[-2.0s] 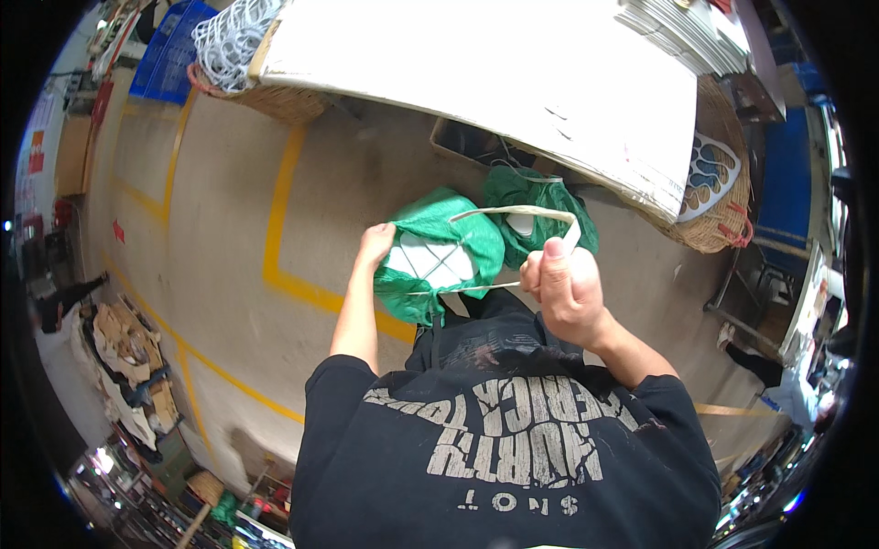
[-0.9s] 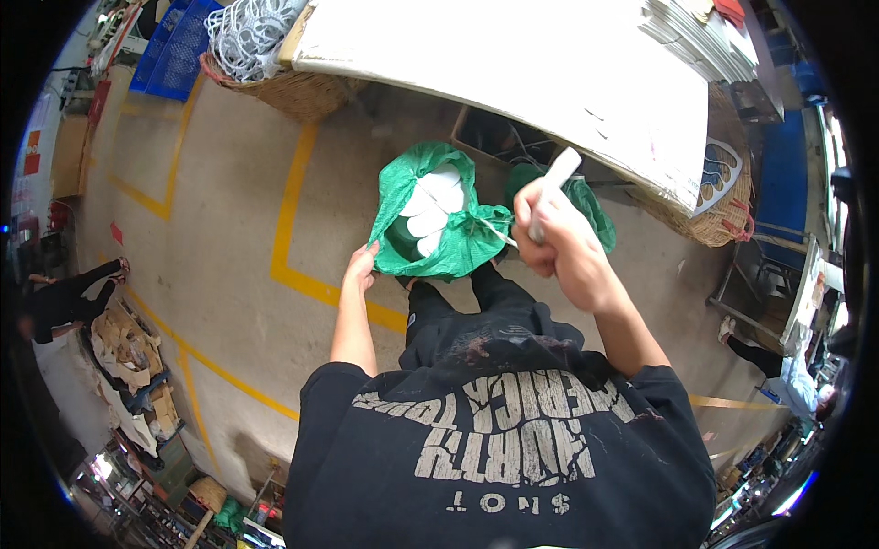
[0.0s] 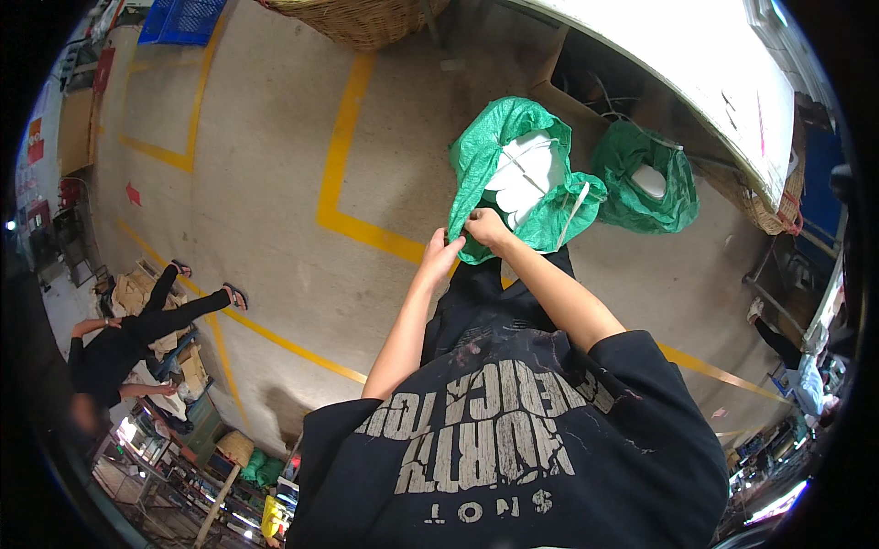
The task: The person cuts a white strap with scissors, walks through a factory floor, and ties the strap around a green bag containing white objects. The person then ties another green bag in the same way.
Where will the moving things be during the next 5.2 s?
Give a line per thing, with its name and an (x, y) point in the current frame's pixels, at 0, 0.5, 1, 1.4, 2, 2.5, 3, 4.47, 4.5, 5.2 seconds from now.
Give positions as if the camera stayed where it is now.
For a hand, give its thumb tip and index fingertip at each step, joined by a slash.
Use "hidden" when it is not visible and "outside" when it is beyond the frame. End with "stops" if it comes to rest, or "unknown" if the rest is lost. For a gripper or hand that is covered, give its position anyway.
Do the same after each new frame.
green woven bag of white pieces: (519, 181) (521, 179) (534, 175) (580, 177) (545, 193) (571, 197) (568, 198) (545, 183) (545, 183) (560, 182)
white strap: (501, 196) (486, 217) (435, 280) (528, 238) (632, 267) (661, 234) (704, 195) (555, 186) (555, 186) (520, 175)
left hand: (460, 236)/(457, 230) (448, 230)/(451, 225) (412, 305)/(414, 304) (545, 168)/(541, 193) (558, 160)/(547, 158) (548, 192)/(537, 199) (534, 172)/(520, 166) (484, 189)/(488, 161) (484, 189)/(488, 160) (513, 144)/(508, 142)
right hand: (465, 224)/(462, 227) (462, 221)/(460, 237) (571, 158)/(563, 147) (531, 273)/(527, 279) (648, 260)/(641, 286) (669, 193)/(669, 230) (725, 163)/(722, 199) (500, 170)/(496, 170) (501, 169)/(497, 169) (527, 153)/(517, 156)

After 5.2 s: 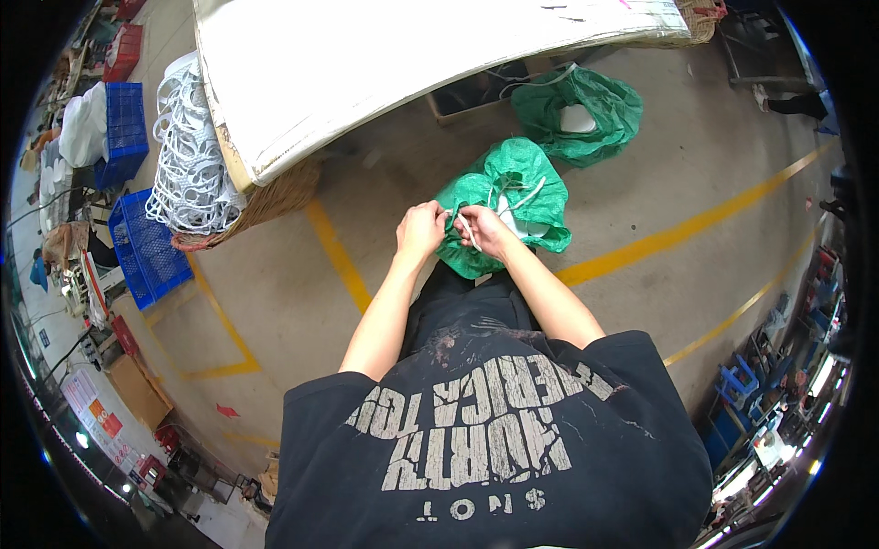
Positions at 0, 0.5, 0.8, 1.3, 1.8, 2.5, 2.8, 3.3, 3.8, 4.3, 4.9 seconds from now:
white strap: (470, 231) (471, 239) (469, 240) (501, 210) (548, 229) (562, 231) (570, 232) (621, 188) (590, 237) (552, 246) (542, 244)
left hand: (444, 216)/(440, 216) (479, 255)/(465, 264) (516, 318)/(505, 343) (479, 208)/(478, 216) (479, 219)/(476, 218) (496, 222)/(488, 220) (493, 216)/(486, 219) (549, 232)/(544, 212) (545, 241)/(530, 238) (543, 244)/(530, 242) (550, 247)/(537, 243)
right hand: (461, 208)/(456, 218) (471, 239)/(460, 234) (484, 181)/(477, 200) (513, 224)/(519, 243) (565, 244)/(572, 262) (587, 249)/(594, 267) (594, 246)/(600, 266) (646, 170)/(640, 184) (611, 213)/(608, 222) (564, 244)/(562, 248) (545, 238)/(539, 237)

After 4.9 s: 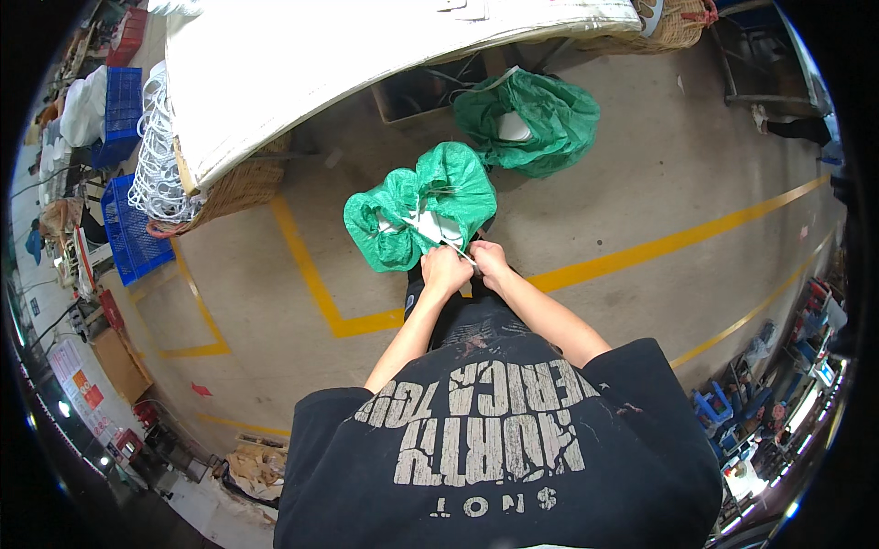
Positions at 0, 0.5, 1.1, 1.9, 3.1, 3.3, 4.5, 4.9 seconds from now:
green woven bag of white pieces: (423, 209) (422, 207) (421, 207) (434, 215) (424, 211) (422, 212) (412, 211) (395, 207)
white strap: (464, 255) (463, 253) (392, 242) (427, 228) (423, 264) (419, 241) (419, 242) (345, 263)
left hand: (464, 260)/(455, 254) (455, 245)/(453, 236) (358, 235)/(365, 250) (397, 235)/(394, 233) (374, 242)/(376, 237) (374, 246)/(375, 246) (345, 240)/(344, 241) (327, 263)/(330, 277)
right hand: (468, 249)/(461, 248) (469, 243)/(468, 247) (459, 226)/(446, 218) (436, 245)/(436, 255) (423, 254)/(427, 252) (390, 247)/(392, 251) (385, 236)/(387, 233) (356, 263)/(359, 255)

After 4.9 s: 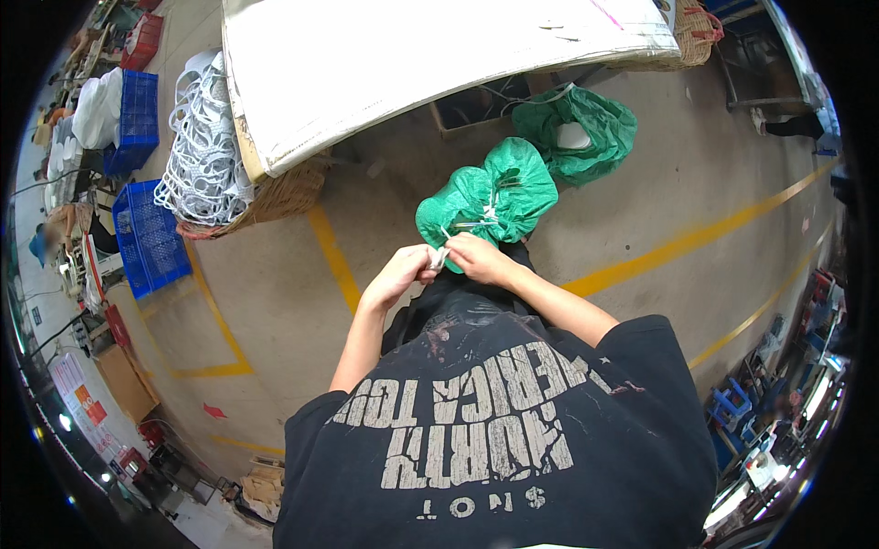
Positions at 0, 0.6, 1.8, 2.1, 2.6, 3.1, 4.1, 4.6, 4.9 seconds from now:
white strap: (441, 255) (522, 256) (511, 275) (487, 267) (474, 257) (463, 256) (458, 248) (462, 243) (420, 197)
left hand: (429, 253)/(433, 267) (467, 270)/(475, 249) (486, 266)/(473, 263) (477, 266)/(467, 272) (461, 266)/(453, 254) (457, 266)/(449, 253) (454, 249)/(445, 242) (449, 243)/(441, 245) (404, 180)/(408, 186)
right hand: (448, 257)/(448, 250) (533, 246)/(535, 266) (529, 267)/(534, 266) (499, 272)/(500, 275) (467, 260)/(467, 261) (460, 256)/(458, 259) (470, 252)/(464, 257) (476, 248)/(469, 256) (484, 221)/(482, 214)

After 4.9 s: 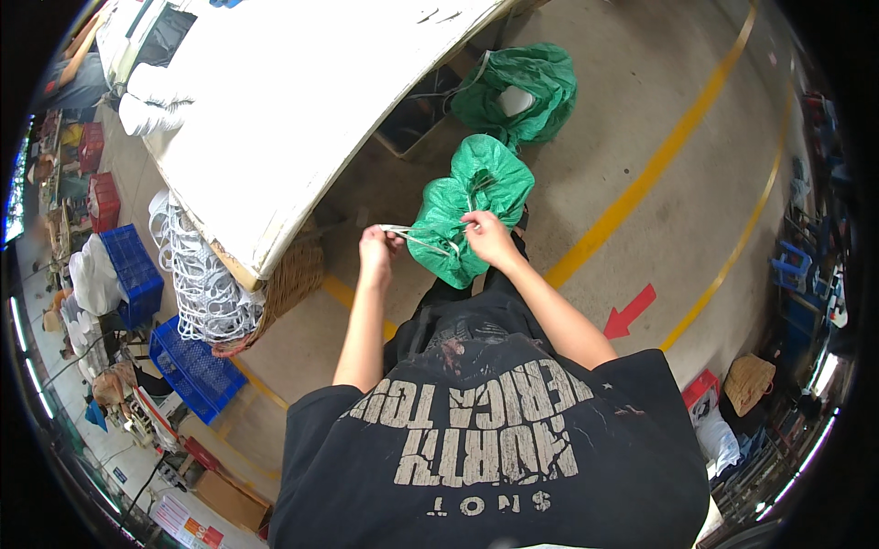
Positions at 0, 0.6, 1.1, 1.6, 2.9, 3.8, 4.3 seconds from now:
white strap: (402, 233) (453, 223) (417, 188) (524, 207) (487, 259) (471, 246) (451, 234)
left hand: (380, 226)/(387, 229) (448, 254)/(456, 238) (449, 254)/(449, 239) (466, 211)/(456, 198) (454, 222)/(450, 220) (448, 216)/(445, 213) (449, 231)/(445, 246)
right hand: (469, 226)/(466, 220) (469, 243)/(469, 255) (432, 204)/(434, 217) (544, 182)/(534, 187) (477, 224)/(484, 228) (469, 210)/(463, 219) (452, 221)/(446, 215)

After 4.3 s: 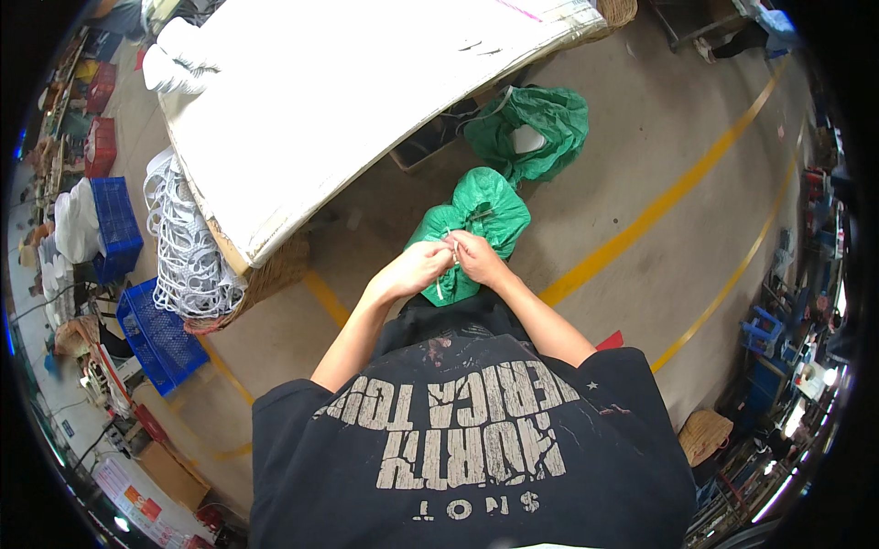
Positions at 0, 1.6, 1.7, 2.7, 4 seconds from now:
white strap: (448, 258) (478, 268) (477, 270) (440, 248) (537, 228)
left hand: (449, 255)/(442, 269) (471, 274)/(461, 274) (471, 274)/(460, 273) (425, 245)/(425, 247) (484, 216)/(477, 197)
right hand: (450, 245)/(445, 238) (472, 276)/(469, 278) (471, 275)/(467, 277) (488, 266)/(493, 259) (538, 232)/(529, 245)

